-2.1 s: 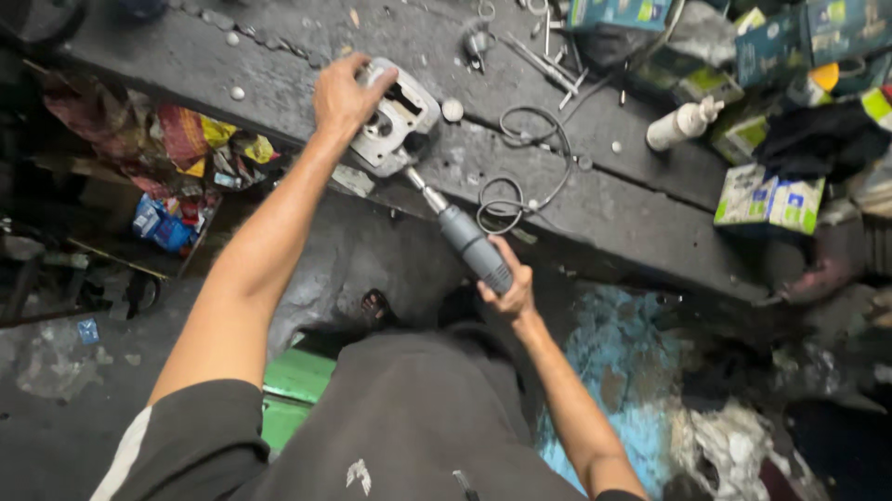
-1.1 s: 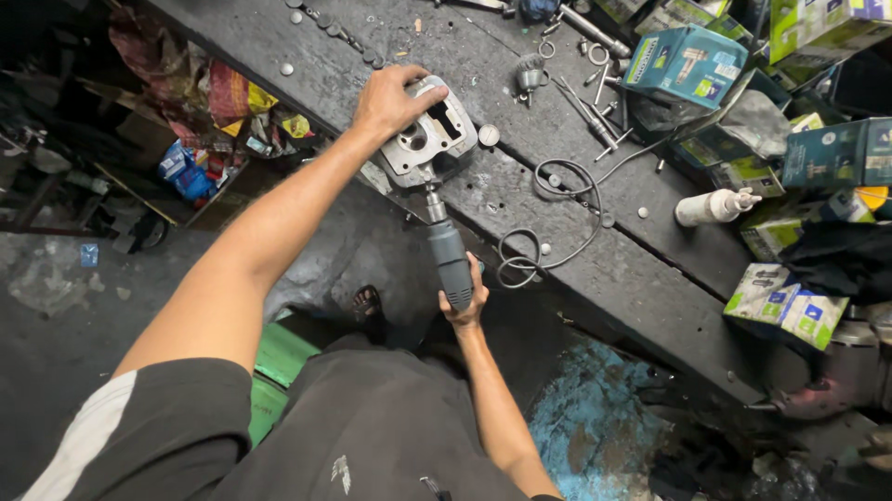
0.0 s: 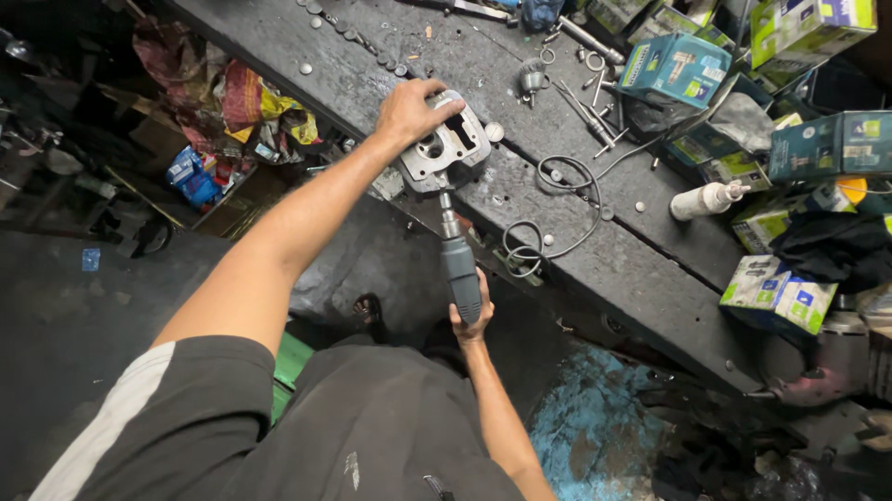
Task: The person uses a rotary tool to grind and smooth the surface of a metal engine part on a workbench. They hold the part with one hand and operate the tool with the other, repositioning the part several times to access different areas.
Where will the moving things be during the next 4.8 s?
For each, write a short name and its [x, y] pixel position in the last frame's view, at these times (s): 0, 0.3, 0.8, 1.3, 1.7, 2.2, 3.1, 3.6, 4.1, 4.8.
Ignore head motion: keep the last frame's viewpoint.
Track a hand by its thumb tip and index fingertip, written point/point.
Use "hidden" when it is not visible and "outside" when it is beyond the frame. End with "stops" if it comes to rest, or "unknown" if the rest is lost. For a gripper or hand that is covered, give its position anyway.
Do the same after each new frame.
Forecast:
grey corded electric drill with grinding bit: [460, 271] [461, 264] [461, 263] [471, 273] [477, 275] [471, 291] [494, 272] [456, 259] [447, 259] [446, 264]
right hand: [448, 297]/[480, 263] [448, 290]/[480, 256] [447, 290]/[481, 256] [462, 312]/[499, 268] [473, 315]/[508, 275] [471, 330]/[496, 301] [493, 308]/[513, 282] [444, 284]/[481, 253] [435, 284]/[472, 254] [434, 291]/[471, 259]

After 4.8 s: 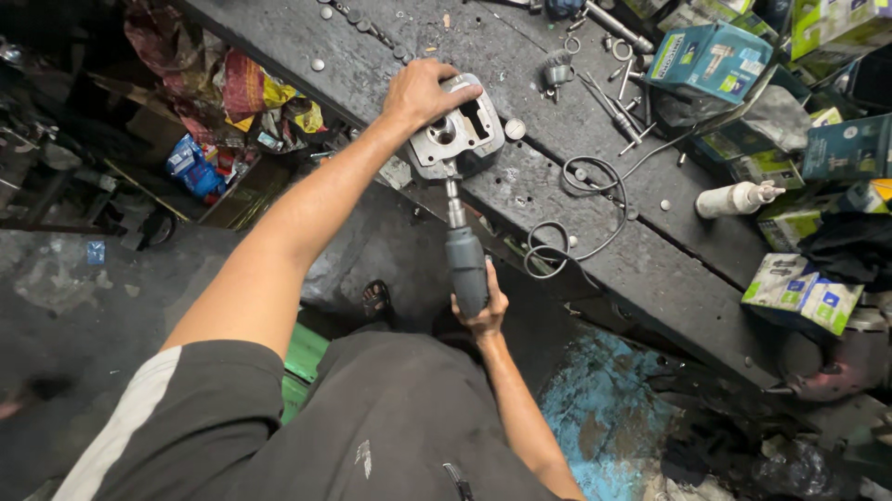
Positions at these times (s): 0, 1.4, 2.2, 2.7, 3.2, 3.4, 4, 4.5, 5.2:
silver metal engine cylinder head: [453, 127] [453, 123] [457, 125] [451, 109] [468, 132] [463, 128] [472, 136] [473, 137] [465, 138]
grey corded electric drill with grinding bit: [466, 263] [466, 247] [486, 269] [526, 286] [525, 185] [481, 136] [534, 184] [540, 202] [503, 85]
left hand: [478, 93]/[457, 81] [475, 89]/[454, 73] [479, 92]/[456, 75] [451, 65]/[419, 56] [462, 187]/[423, 96] [459, 183]/[424, 96] [441, 189]/[429, 102] [437, 189]/[436, 102] [426, 182]/[426, 102]
right hand: [453, 290]/[491, 259] [451, 274]/[486, 240] [478, 309]/[516, 255] [538, 326]/[553, 298] [508, 234]/[560, 197] [471, 191]/[496, 138] [520, 223]/[566, 180] [550, 240]/[568, 196] [479, 103]/[525, 82]

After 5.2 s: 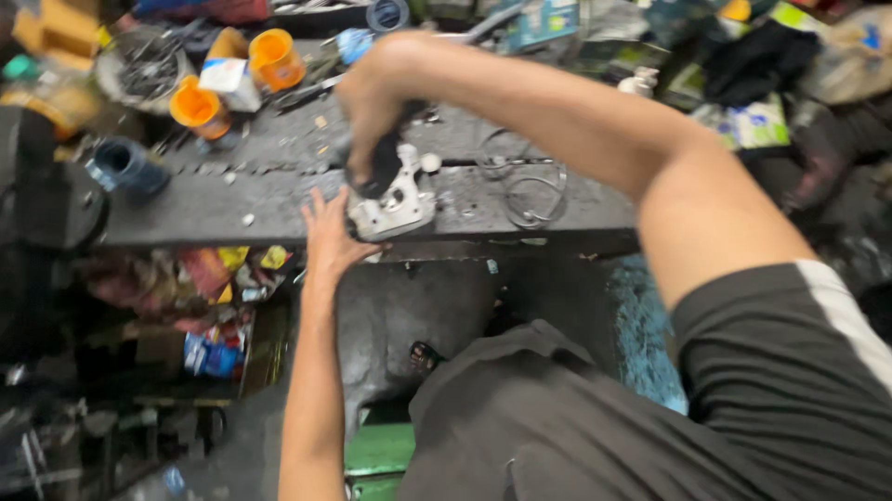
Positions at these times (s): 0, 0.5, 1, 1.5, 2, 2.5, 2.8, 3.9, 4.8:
grey corded electric drill with grinding bit: [379, 156] [409, 173] [569, 262] [531, 274] [503, 254] [513, 229] [486, 270] [487, 277] [479, 283]
left hand: [385, 250]/[342, 192] [382, 250]/[339, 187] [442, 228]/[368, 226] [388, 170]/[369, 159] [396, 178]/[375, 155] [398, 172]/[377, 153] [400, 172]/[378, 154] [402, 173]/[380, 159] [389, 177]/[369, 164]
right hand: [370, 182]/[395, 140] [419, 195]/[425, 159] [608, 295]/[589, 278] [556, 309]/[548, 290] [534, 260]/[512, 285] [544, 237]/[532, 236] [500, 303]/[503, 256] [509, 316]/[507, 248] [489, 314]/[494, 263]

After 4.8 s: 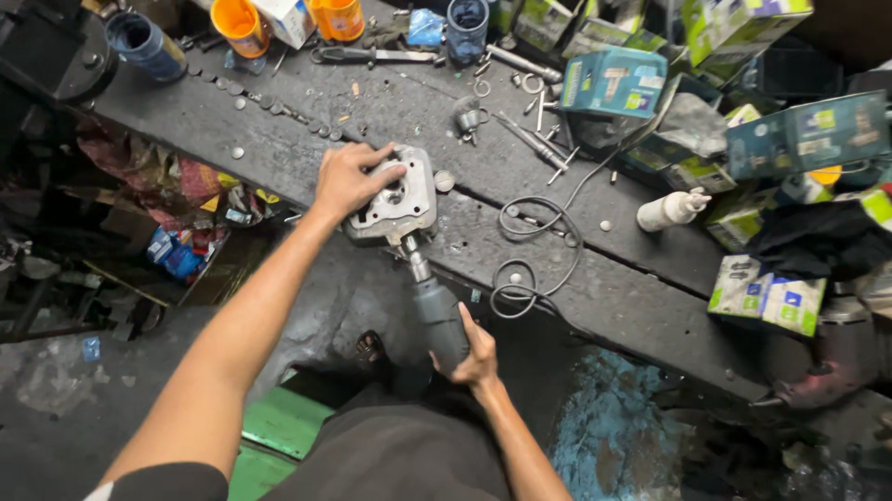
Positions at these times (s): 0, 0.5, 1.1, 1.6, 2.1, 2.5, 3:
silver metal engine cylinder head: [392, 195] [413, 219] [406, 219] [411, 224] [411, 222] [417, 225] [358, 203]
grey corded electric drill with grinding bit: [439, 317] [487, 294] [418, 221] [521, 277] [571, 245] [568, 236] [568, 236]
left hand: [400, 173]/[388, 150] [417, 253]/[369, 205] [411, 257]/[361, 206] [404, 259]/[378, 222] [436, 276]/[385, 228] [452, 273]/[403, 213] [274, 199]/[347, 198]
right hand: [438, 349]/[466, 304] [485, 334]/[517, 280] [435, 277]/[436, 204] [535, 327]/[531, 279] [560, 300]/[585, 240] [530, 265]/[555, 227] [468, 210]/[478, 185]

